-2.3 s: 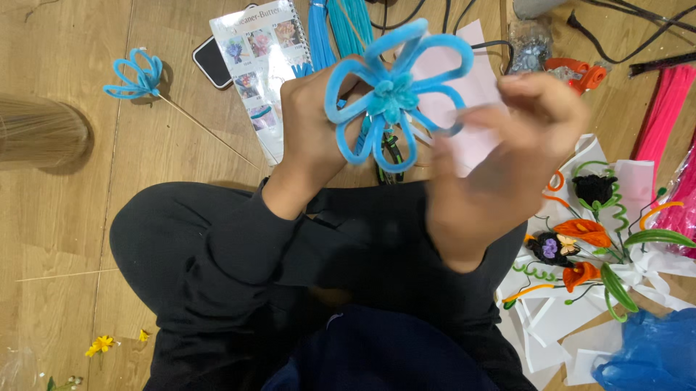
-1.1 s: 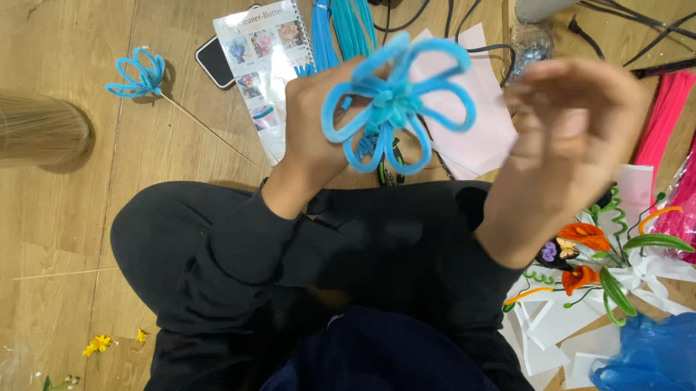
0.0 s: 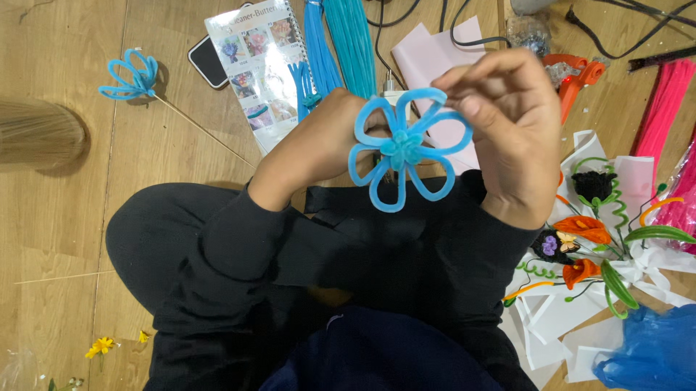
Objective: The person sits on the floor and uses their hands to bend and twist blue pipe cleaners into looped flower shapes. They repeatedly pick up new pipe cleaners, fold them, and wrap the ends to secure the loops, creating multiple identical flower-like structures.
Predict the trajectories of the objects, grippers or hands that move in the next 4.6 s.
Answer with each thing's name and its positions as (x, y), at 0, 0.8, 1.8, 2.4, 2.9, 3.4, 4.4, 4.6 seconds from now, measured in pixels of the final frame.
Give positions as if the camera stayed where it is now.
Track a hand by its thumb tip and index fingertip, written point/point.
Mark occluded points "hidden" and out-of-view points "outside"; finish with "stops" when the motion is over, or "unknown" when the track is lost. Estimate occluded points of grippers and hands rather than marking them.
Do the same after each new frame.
blue pipe cleaner flower on a wooden stick: (405, 149) (398, 191) (391, 178) (388, 166) (373, 152) (362, 149) (13, 86) outside
left hand: (381, 141)/(355, 148) (398, 196)/(399, 199) (400, 175)/(403, 190) (390, 164)/(358, 173) (376, 150)/(346, 168) (366, 139)/(356, 162) unknown
right hand: (460, 102)/(477, 76) (447, 170)/(444, 131) (468, 152)/(487, 98) (454, 141)/(448, 152) (456, 114)/(444, 135) (407, 150)/(407, 120) (411, 67)/(396, 84) (351, 90)/(353, 93)

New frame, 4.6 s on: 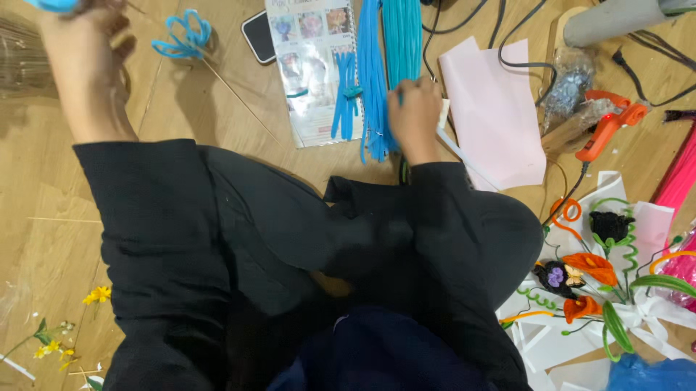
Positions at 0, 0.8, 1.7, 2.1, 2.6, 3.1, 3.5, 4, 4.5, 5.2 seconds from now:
blue pipe cleaner flower on a wooden stick: (57, 4) (144, 49) (149, 97) stops
single blue pipe cleaner: hidden hidden (409, 71) (392, 114) (400, 77) (425, 99) (458, 136) (481, 118) (404, 62) (351, 83)
left hand: (129, 7)/(123, 8) (178, 61)/(179, 64) (246, 79)/(245, 99) (346, 55)/(379, 43) (323, 37)/(348, 46) (304, 39)/(327, 54) (399, 111)/(400, 79) (330, 103)/(331, 97) (332, 109)/(337, 110) (347, 102)/(346, 114)
right hand: (396, 88)/(397, 91) (404, 89)/(409, 75) (410, 77)/(410, 58) (402, 139)/(394, 134) (504, 55)/(479, 39) (525, 63)/(517, 36) (573, 67)/(535, 62) (610, 74)/(616, 48) (407, 61)/(442, 28) (346, 92)/(340, 83)

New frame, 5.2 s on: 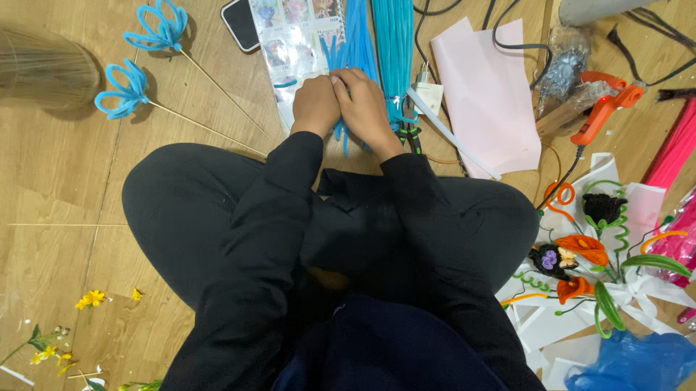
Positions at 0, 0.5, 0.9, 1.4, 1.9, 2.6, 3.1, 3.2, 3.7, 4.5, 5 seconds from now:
single blue pipe cleaner: (339, 67) (351, 55) (344, 69) (419, 60) (431, 71) (381, 74) (387, 60) (389, 61) (375, 63) (388, 67) (387, 64)
left hand: (336, 88)/(335, 100) (306, 89)/(312, 86) (343, 95)/(336, 85) (382, 94)/(378, 72) (368, 77)/(366, 75) (360, 74)/(370, 70) (349, 76)/(357, 63) (346, 74)/(355, 65) (341, 69)/(345, 51) (344, 76)/(353, 65) (347, 79)/(353, 63)
right hand: (334, 78)/(328, 68) (385, 96)/(376, 101) (350, 68)/(350, 74) (437, 38)/(438, 34) (454, 52)/(450, 35) (394, 91)/(381, 84) (363, 90)/(369, 76) (362, 82)/(363, 80) (376, 96)/(361, 96) (368, 83)/(360, 82) (363, 81)/(360, 83)

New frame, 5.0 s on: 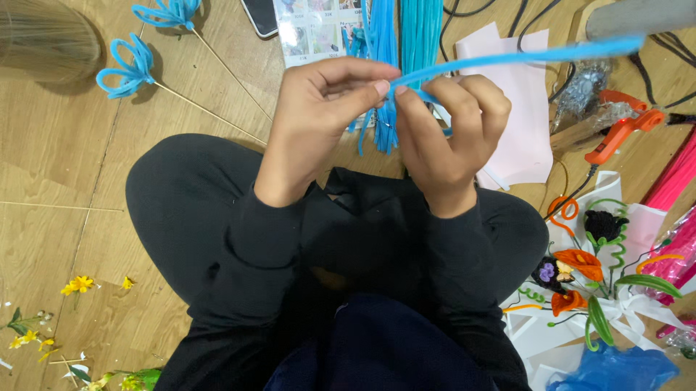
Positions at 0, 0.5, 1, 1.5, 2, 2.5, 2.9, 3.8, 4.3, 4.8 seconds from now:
single blue pipe cleaner: (435, 74) (437, 68) (443, 85) (439, 82) (445, 78) (442, 71) (422, 82) (434, 86) (437, 120) (422, 117)
left hand: (389, 86)/(396, 68) (393, 87)/(385, 62) (406, 84)/(410, 50) (396, 87)/(401, 86) (400, 87)/(404, 91) (405, 77)/(406, 79) (404, 79)/(410, 60) (413, 88)/(415, 76) (425, 106)/(434, 98) (423, 96)/(429, 88)
right hand: (408, 90)/(404, 92) (411, 93)/(406, 95) (415, 94)/(421, 111) (406, 90)/(408, 93) (428, 84)/(430, 64) (466, 67)/(459, 57) (444, 74)/(447, 44) (454, 75)/(467, 35) (643, 108)/(552, 75) (444, 91)/(459, 89)

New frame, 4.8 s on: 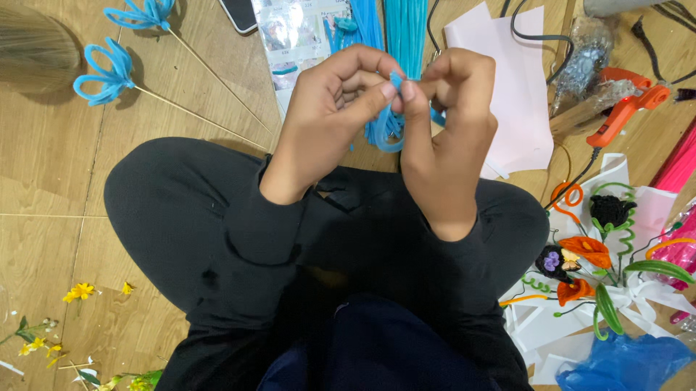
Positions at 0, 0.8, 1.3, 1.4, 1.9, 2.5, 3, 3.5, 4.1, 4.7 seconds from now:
single blue pipe cleaner: (396, 109) (410, 105) (413, 106) (412, 107) (426, 108) (411, 92) (410, 116) (420, 101) (416, 78) (411, 79)
left hand: (395, 86)/(402, 77) (378, 82)/(390, 82) (384, 83)/(390, 72) (388, 87)/(392, 74) (393, 94)/(393, 85) (380, 77)/(369, 71) (392, 98)/(387, 76) (383, 82)/(381, 73) (381, 69)/(376, 62) (379, 71)/(368, 67)
right hand: (415, 79)/(433, 76) (438, 92)/(427, 99) (426, 96)/(442, 81) (430, 94)/(445, 81) (443, 95)/(467, 72) (431, 88)/(444, 65) (419, 104)/(417, 84) (425, 96)/(442, 61) (449, 71)/(466, 47) (483, 61)/(486, 44)

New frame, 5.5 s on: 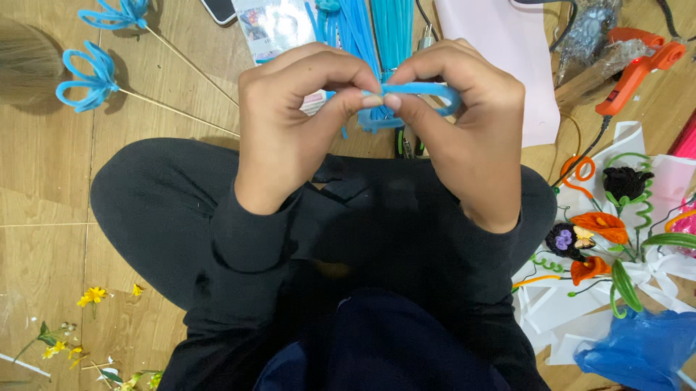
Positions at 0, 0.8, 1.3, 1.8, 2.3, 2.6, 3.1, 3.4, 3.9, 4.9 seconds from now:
single blue pipe cleaner: (405, 102) (395, 143) (386, 104) (411, 135) (388, 132) (395, 115) (387, 87) (382, 81) (388, 79) (404, 111)
left hand: (379, 86)/(374, 94) (374, 122)/(376, 124) (352, 95)/(344, 92) (372, 125)/(376, 125) (381, 121)/(375, 121) (368, 98)/(365, 103) (356, 72)/(355, 74) (356, 65)/(359, 48) (363, 63)/(368, 59) (362, 90)/(367, 97)
right hand: (385, 89)/(394, 83) (405, 118)/(395, 120) (482, 89)/(410, 72) (386, 131)/(400, 121) (390, 118)/(390, 117) (409, 115)/(423, 108) (439, 41)/(428, 69) (432, 29)/(421, 25) (436, 25)/outside (375, 116)/(383, 87)

